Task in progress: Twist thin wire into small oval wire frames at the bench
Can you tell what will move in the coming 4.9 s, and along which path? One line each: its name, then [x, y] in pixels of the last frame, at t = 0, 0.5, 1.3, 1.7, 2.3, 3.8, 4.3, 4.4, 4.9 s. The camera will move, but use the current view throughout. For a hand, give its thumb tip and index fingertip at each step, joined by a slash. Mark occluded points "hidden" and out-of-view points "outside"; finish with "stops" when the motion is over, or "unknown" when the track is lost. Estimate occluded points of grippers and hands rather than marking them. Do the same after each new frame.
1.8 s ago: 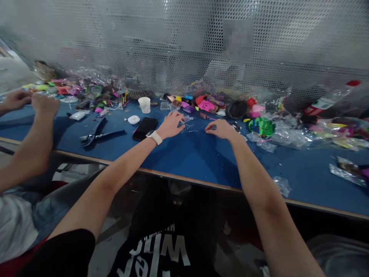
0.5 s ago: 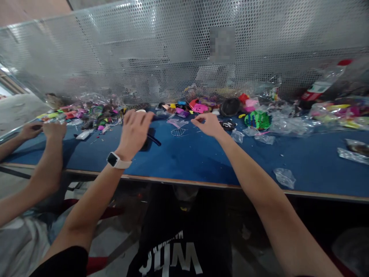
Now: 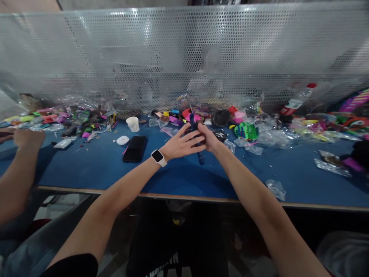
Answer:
dark blue cutting pliers: [195, 134] [193, 139] [189, 134] [184, 125] [186, 129] [180, 125] [185, 128] [185, 126] [183, 124]
thin wire strand: [192, 112] [195, 118] [199, 118] [199, 120] [200, 123] hidden [197, 123] stops
left hand: [196, 145]/[206, 148] [185, 136]/[192, 121] [188, 147]/[186, 135] [181, 138]/[181, 133] [183, 141]/[182, 135] [179, 130]/[179, 129] [183, 133]/[181, 132] [183, 133]/[181, 132] [180, 129]/[179, 136]

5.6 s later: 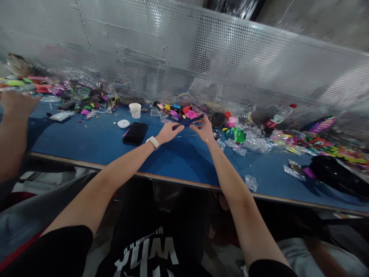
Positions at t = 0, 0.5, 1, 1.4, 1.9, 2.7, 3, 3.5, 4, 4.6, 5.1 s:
dark blue cutting pliers: [188, 122] [189, 125] [187, 127] [185, 128] [184, 129] [186, 127] [184, 125] [185, 122] [186, 121] [183, 124] [184, 124]
left hand: [186, 124]/[179, 133] [186, 127]/[175, 135] [184, 128]/[172, 133] [185, 129]/[175, 136] [186, 129]/[177, 135] [186, 127]/[180, 131] [184, 126]/[178, 132] [182, 127]/[176, 127] [183, 128]/[177, 127] [182, 128]/[174, 129] [182, 128]/[174, 130]
right hand: [189, 125]/[193, 114] [192, 131]/[194, 118] [194, 125]/[198, 121] [195, 121]/[194, 123] [195, 119]/[189, 121] [193, 120]/[191, 120] [192, 119]/[192, 118] [197, 117]/[197, 118] [192, 119]/[194, 118] stops

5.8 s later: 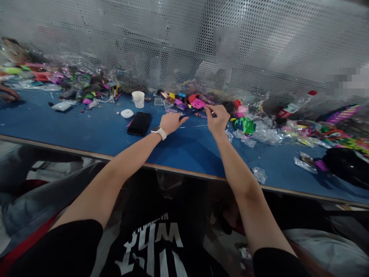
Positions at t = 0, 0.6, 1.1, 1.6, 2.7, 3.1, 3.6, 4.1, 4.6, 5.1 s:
dark blue cutting pliers: [189, 113] [190, 113] [188, 105] [150, 95] [100, 128] stops
thin wire strand: [208, 108] [208, 107] [229, 103] [213, 107] [192, 116] [192, 118] [188, 117] stops
left hand: [187, 117]/[178, 121] [187, 118]/[178, 122] [184, 110]/[177, 107] [153, 99]/[141, 93] [181, 126]/[182, 124] [187, 123]/[187, 124] [185, 117]/[185, 118] [186, 121]/[187, 121] [185, 108]/[182, 110] [184, 119]/[183, 119]
right hand: [205, 106]/[203, 107] [206, 105]/[204, 106] [231, 100]/[225, 95] [212, 105]/[210, 108] [196, 111]/[194, 115] [194, 114]/[195, 116] [190, 115]/[191, 116] [188, 115]/[188, 113] [187, 113]/[190, 116] [184, 118]/[186, 119]

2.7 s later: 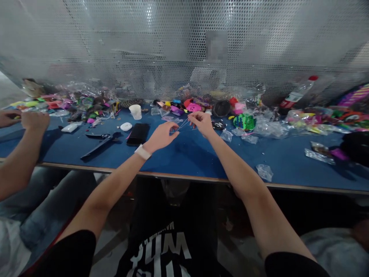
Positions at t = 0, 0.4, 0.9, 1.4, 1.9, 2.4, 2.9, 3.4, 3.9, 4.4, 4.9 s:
left hand: [176, 132]/[178, 129] [183, 128]/[183, 129] [181, 123]/[180, 124] [182, 126]/[183, 126] [178, 115]/[176, 116] [180, 124]/[179, 125] [179, 118]/[176, 119] [186, 134]/[187, 130] [173, 131]/[170, 128] [174, 121]/[170, 121] [174, 119]/[171, 120]
right hand: [188, 116]/[189, 119] [187, 119]/[189, 121] [184, 121]/[186, 121] [182, 120]/[183, 119] [180, 119]/[185, 121] [178, 124]/[181, 125] [184, 116]/[186, 120] [188, 114]/[189, 116] [184, 119]/[184, 123] [193, 117]/[191, 119] [192, 118]/[190, 120]

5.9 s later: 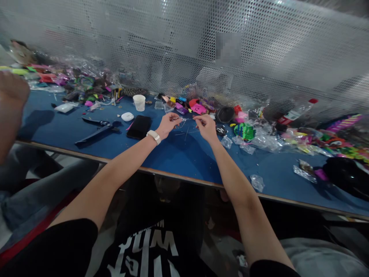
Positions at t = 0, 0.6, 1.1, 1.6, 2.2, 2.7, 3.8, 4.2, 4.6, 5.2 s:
small oval wire frame: [180, 123] [184, 123] [188, 125] [187, 123] [188, 124] stops
left hand: [183, 120]/[178, 118] [185, 122]/[181, 120] [190, 124]/[185, 123] [189, 123]/[185, 122] [190, 123]/[185, 122] [190, 124]/[184, 124] [186, 124]/[187, 125] [185, 122]/[184, 124] [186, 123]/[183, 124] [189, 122]/[185, 124]
right hand: [195, 116]/[193, 119] [194, 114]/[193, 120] [191, 117]/[189, 122] [192, 117]/[190, 119] [191, 118]/[189, 121] [187, 123]/[188, 121] [187, 125]/[191, 118] [190, 120]/[193, 122] [192, 118]/[192, 122] [192, 118]/[191, 119]

